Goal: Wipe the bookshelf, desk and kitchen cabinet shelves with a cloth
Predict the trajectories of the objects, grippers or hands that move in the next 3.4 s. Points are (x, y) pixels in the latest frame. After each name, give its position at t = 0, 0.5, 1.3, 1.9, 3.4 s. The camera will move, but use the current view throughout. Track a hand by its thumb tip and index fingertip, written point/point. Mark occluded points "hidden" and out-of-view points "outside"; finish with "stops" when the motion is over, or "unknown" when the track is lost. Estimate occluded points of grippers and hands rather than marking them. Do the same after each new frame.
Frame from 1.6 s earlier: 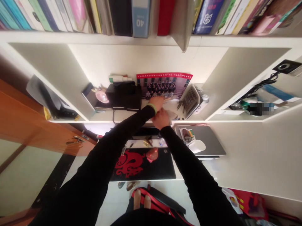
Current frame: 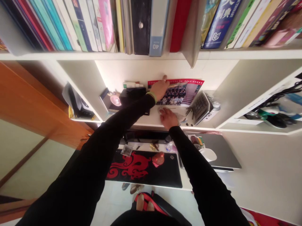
grey-white wiping cloth: (181, 118) (178, 116) (170, 114) (173, 115) (183, 117)
red-bordered group photo: (176, 92) (176, 93) (190, 92) (186, 93) (179, 93)
slim folded wooden fan: (173, 85) (172, 86) (188, 82) (181, 84) (170, 87)
left hand: (164, 86)/(166, 86) (164, 88)/(166, 86) (170, 84)/(176, 82) (166, 87)/(172, 84) (162, 91)/(164, 87)
right hand: (162, 115)/(160, 110) (160, 114)/(156, 111) (153, 111)/(152, 108) (157, 111)/(156, 108) (165, 113)/(165, 109)

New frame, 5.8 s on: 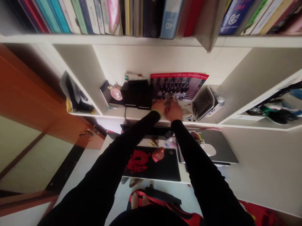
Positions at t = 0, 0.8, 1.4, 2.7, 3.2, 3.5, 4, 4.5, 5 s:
grey-white wiping cloth: (186, 113) (186, 112) (185, 112) hidden hidden hidden (186, 112) (193, 113) (192, 112)
dark desk calendar: (203, 102) (203, 102) (203, 102) (211, 97) (210, 97) (208, 97) (183, 100) (169, 104) (168, 103)

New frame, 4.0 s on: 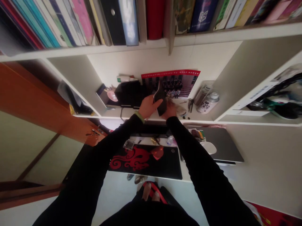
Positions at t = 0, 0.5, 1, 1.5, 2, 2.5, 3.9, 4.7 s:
grey-white wiping cloth: (180, 110) (188, 111) (187, 110) (189, 109) (180, 110) (189, 111) stops
dark desk calendar: (160, 100) (155, 105) (155, 103) (156, 102) (157, 101) (161, 96) (163, 104) (161, 104)
left hand: (161, 100)/(158, 104) (157, 107)/(154, 109) (156, 105)/(155, 103) (156, 105)/(155, 104) (157, 105)/(155, 103) (169, 105)/(165, 103) (158, 111)/(163, 107) (153, 111)/(160, 108)
right hand: (160, 107)/(162, 100) (169, 105)/(170, 100) (168, 106)/(166, 100) (170, 105)/(170, 101) (164, 106)/(164, 101) (170, 107)/(172, 101) (171, 107)/(172, 100) (173, 106)/(171, 101)

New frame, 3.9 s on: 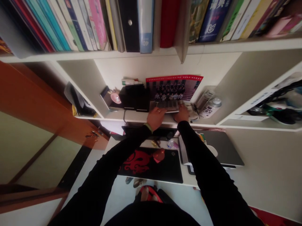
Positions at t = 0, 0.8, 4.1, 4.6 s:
left hand: (161, 114)/(167, 110) (157, 114)/(163, 111) (190, 105)/(192, 107) (190, 105)/(192, 106)
right hand: (174, 110)/(175, 104) (176, 109)/(174, 105) (179, 111)/(178, 109) (179, 111)/(179, 110)

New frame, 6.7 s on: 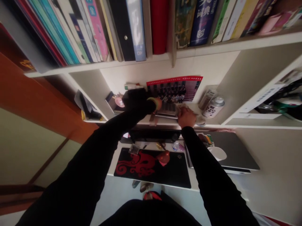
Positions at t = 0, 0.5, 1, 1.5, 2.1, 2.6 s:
grey-white wiping cloth: (199, 119) (199, 120) (199, 119) (199, 118) (204, 116) (203, 115)

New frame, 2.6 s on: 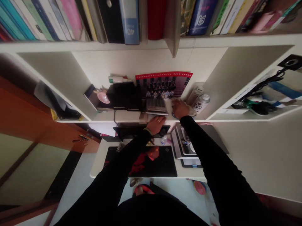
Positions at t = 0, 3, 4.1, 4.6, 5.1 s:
grey-white wiping cloth: (191, 112) (193, 120) (197, 120) stops
white spray can with dark lettering: (201, 103) (190, 90) (174, 96) stops
pale spray can with clear cap: (195, 95) (195, 95) (195, 95) (198, 92) (187, 96)
left hand: (161, 122)/(165, 119) (194, 98)/(186, 90) (191, 99)/(192, 89) (208, 93)/(197, 89) (193, 101)/(183, 88)

